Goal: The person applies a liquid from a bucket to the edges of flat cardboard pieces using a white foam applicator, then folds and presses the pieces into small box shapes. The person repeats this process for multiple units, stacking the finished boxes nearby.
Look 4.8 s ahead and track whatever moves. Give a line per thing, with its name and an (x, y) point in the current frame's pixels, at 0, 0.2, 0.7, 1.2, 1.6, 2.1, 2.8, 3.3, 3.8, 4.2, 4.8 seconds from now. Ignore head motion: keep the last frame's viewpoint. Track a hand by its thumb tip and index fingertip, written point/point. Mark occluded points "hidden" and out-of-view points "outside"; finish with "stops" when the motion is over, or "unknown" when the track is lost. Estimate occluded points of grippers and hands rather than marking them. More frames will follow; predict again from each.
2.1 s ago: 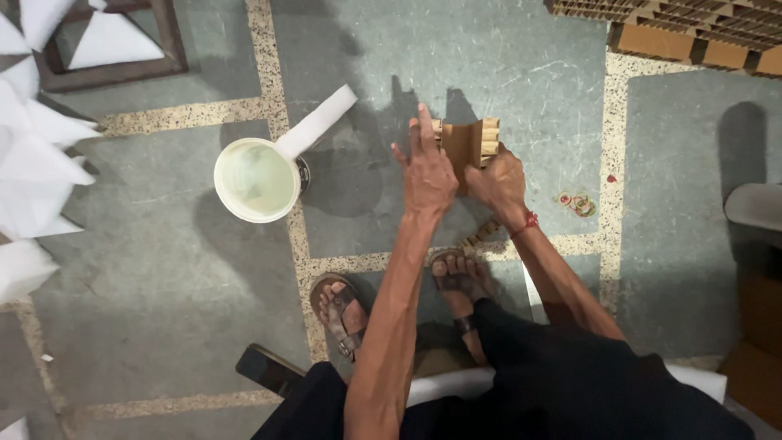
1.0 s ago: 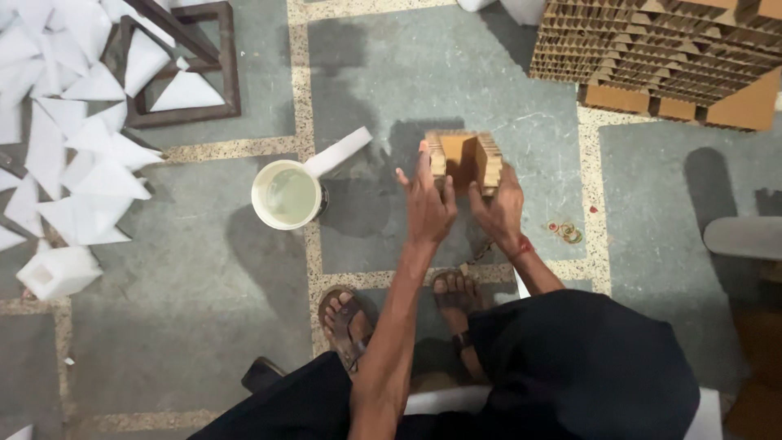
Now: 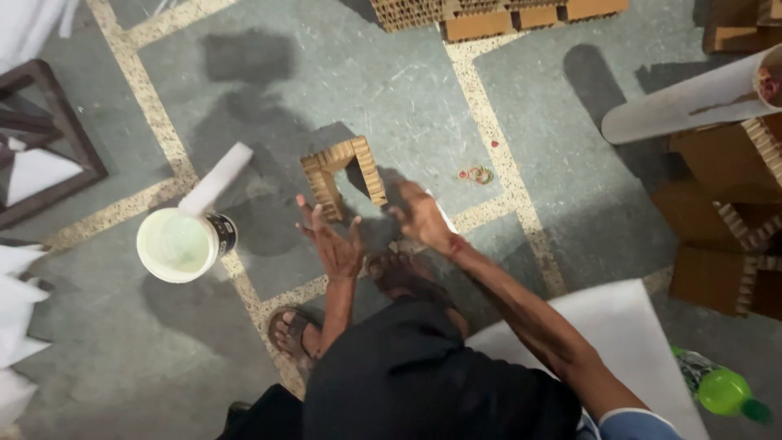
U-shaped folded honeycomb cardboard: (342, 175) (342, 175) (342, 175) (342, 175) (342, 175) (342, 175) (342, 175) (350, 197) (351, 196) (352, 188) (353, 187)
thin rubber band: hidden hidden hidden (456, 209) (389, 211) (338, 189) (363, 178) (372, 193) (386, 221) hidden hidden
left hand: (358, 217)/(318, 205) (363, 226)/(308, 211) (429, 221)/(418, 197) (460, 216)/(447, 197) (338, 216)/(346, 199) (296, 238)/(269, 183) (350, 238)/(317, 170) (367, 245)/(319, 179) (332, 237)/(322, 214) (403, 183)/(321, 146) (405, 177)/(330, 145)
right hand: (395, 209)/(396, 183) (462, 174)/(462, 170) (480, 173)/(480, 169) (461, 208)/(462, 204) (465, 189)/(453, 194) (407, 201)/(367, 124) (401, 192)/(385, 127) (402, 214)/(389, 146) (398, 214)/(390, 154) (404, 205)/(388, 155) (400, 231)/(399, 196)

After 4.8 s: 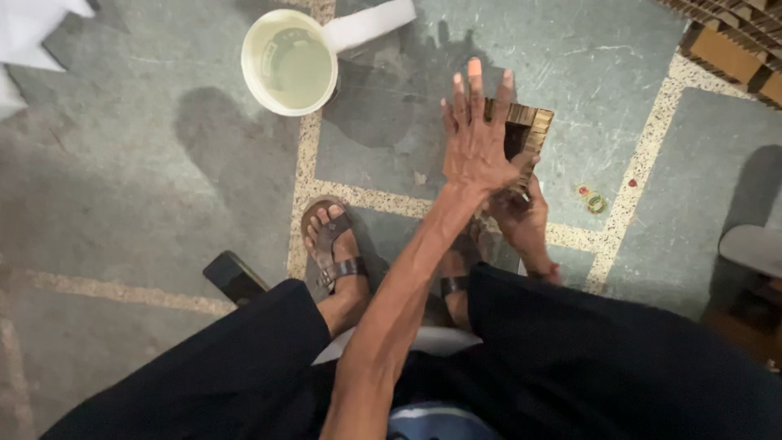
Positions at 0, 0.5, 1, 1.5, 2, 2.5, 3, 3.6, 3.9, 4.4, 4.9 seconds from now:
U-shaped folded honeycomb cardboard: (507, 137) (512, 140) (481, 150) (473, 145) (473, 145) (509, 130) (476, 143) (476, 132) (475, 131) (499, 127) outside
left hand: (539, 157)/(506, 73) (537, 154)/(508, 74) (482, 181)/(431, 156) (453, 175)/(446, 160) (434, 171)/(425, 151) (481, 162)/(465, 130) (456, 143)/(444, 143) (457, 148)/(445, 144) (456, 151)/(441, 146) (430, 133)/(407, 116) (410, 134)/(406, 125)
right hand: (482, 199)/(507, 167) (489, 194)/(522, 164) (497, 148)/(508, 113) (474, 153)/(473, 137) (479, 150)/(486, 124) (503, 181)/(538, 136) (492, 161)/(500, 146) (480, 154)/(507, 150) (485, 162)/(513, 149) (510, 142)/(540, 127) outside

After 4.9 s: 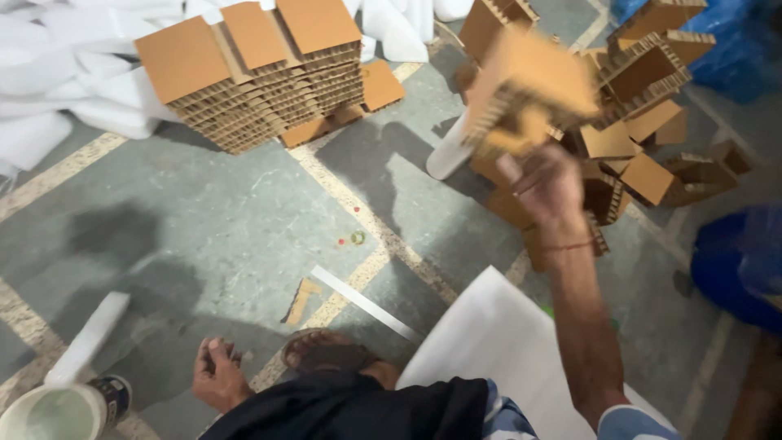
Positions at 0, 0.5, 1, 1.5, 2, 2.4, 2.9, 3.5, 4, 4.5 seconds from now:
U-shaped folded honeycomb cardboard: (528, 92) (759, 75) hidden hidden hidden hidden hidden hidden hidden hidden
flat three-panel cardboard piece: (252, 37) (252, 37) (252, 37) (253, 35) (227, 70) (233, 265) (237, 268) (234, 274) (239, 272) (245, 271)
white foam applicator strip: (89, 339) (89, 339) (89, 339) (89, 339) (89, 339) (89, 339) (80, 334) (52, 424) outside (26, 353)
left hand: (215, 341)/(212, 338) (222, 339)/(219, 335) (241, 329)/(237, 327) (271, 311)/(265, 308) (264, 304)/(265, 297) (238, 312)/(233, 309) (237, 329)/(236, 323) (235, 333)/(242, 329) (250, 327)/(250, 318) (250, 327)/(262, 312)
right hand: (540, 144)/(531, 138) (770, 91)/(723, 100) (330, 210)/(323, 183) (222, 110)/outside (242, 115)/(150, 54) (275, 326)/(213, 328) (70, 306)/(88, 319) (81, 413)/(59, 406) (12, 364)/(37, 351) (51, 338)/(68, 329)

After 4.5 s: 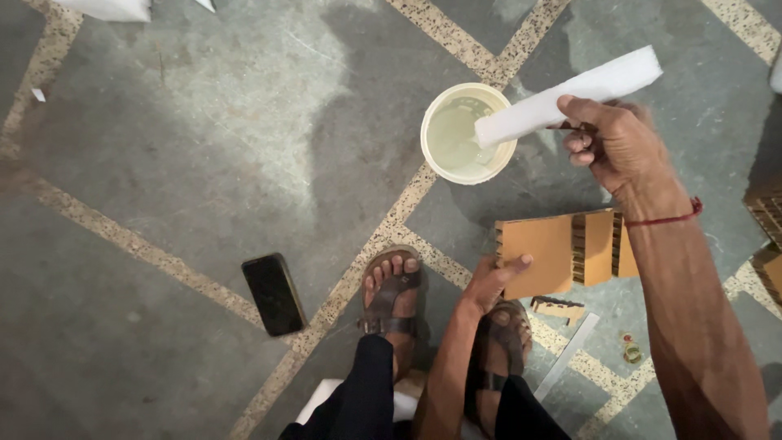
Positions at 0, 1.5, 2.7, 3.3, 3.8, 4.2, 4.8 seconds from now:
white foam applicator strip: (568, 98) (590, 85) (583, 80) (576, 82) (563, 112) (657, 126) (671, 339)
left hand: (526, 259)/(531, 256) (528, 261)/(526, 251) (533, 264)/(529, 254) (533, 264)/(530, 253) (533, 263)/(529, 250) (534, 264)/(530, 251) (508, 271)/(509, 257)
right hand: (566, 104)/(562, 107) (578, 101)/(572, 106) (574, 93)/(576, 92) (585, 81)/(579, 79) (557, 132)/(549, 114) (639, 158)/(635, 150) (634, 337)/(644, 332)

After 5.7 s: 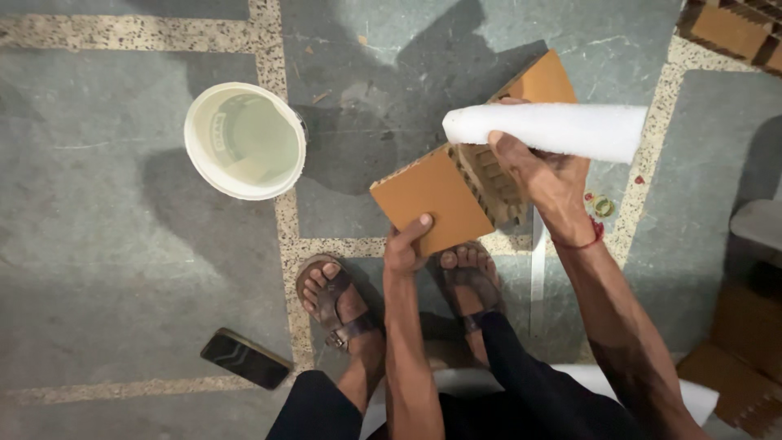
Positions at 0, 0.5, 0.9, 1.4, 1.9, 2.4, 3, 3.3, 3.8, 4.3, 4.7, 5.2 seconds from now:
flat three-panel cardboard piece: (499, 165) (503, 150) (485, 145) (481, 140) (490, 147) (485, 119) (492, 106) (497, 100) (497, 106) stops
white foam applicator strip: (545, 130) (571, 144) (554, 213) (552, 132) (554, 122) (606, 222) (556, 224) (541, 165) (534, 126) (614, 166) (551, 170) (541, 117)
left hand: (426, 219)/(429, 198) (424, 208)/(423, 184) (403, 203)/(405, 180) (408, 206)/(410, 184) (414, 206)/(416, 183) (408, 187)/(407, 165) (437, 183)/(433, 170) (446, 185)/(443, 175) (445, 188)/(444, 179) (440, 182)/(436, 170) (434, 186)/(429, 172) (435, 183)/(429, 170)
right hand: (499, 136)/(508, 107) (524, 156)/(536, 132) (521, 226)/(529, 204) (503, 154)/(515, 124) (507, 137)/(526, 111) (556, 230)/(570, 209) (508, 205)/(509, 190) (513, 143)/(506, 128) (487, 138)/(497, 110) (531, 174)/(544, 144) (506, 169)/(510, 155) (490, 137)/(503, 108)

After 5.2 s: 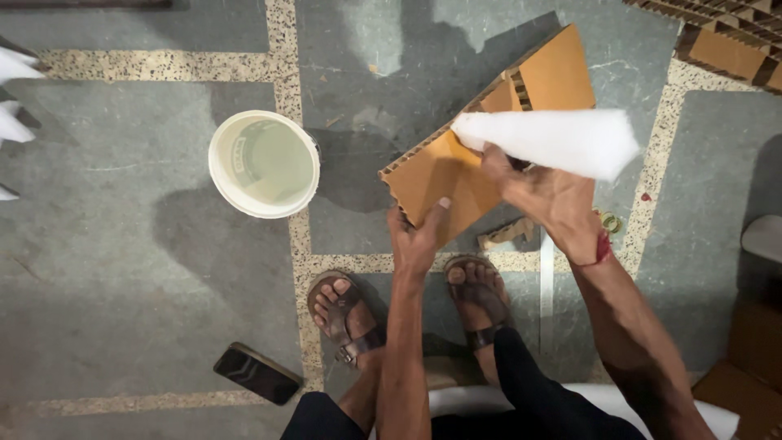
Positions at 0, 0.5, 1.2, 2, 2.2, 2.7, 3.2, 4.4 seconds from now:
flat three-panel cardboard piece: (501, 128) (496, 123) (451, 113) (486, 128) (494, 123) (499, 109) (503, 124) (510, 119)
white foam applicator strip: (544, 138) (594, 226) (641, 207) (588, 234) (633, 194) (439, 166) (293, 124) (304, 57)
left hand: (442, 201)/(436, 188) (431, 195)/(429, 185) (433, 216)/(453, 203) (440, 87)/(403, 46) (428, 112)/(382, 100) (436, 172)/(411, 163) (445, 166)/(416, 165) (446, 167)/(421, 169)
right hand: (495, 157)/(507, 130) (534, 230)/(545, 208) (601, 196)/(595, 188) (566, 232)/(558, 220) (604, 188)/(598, 179) (391, 189)/(397, 158) (302, 161)/(299, 97) (300, 106)/(312, 89)

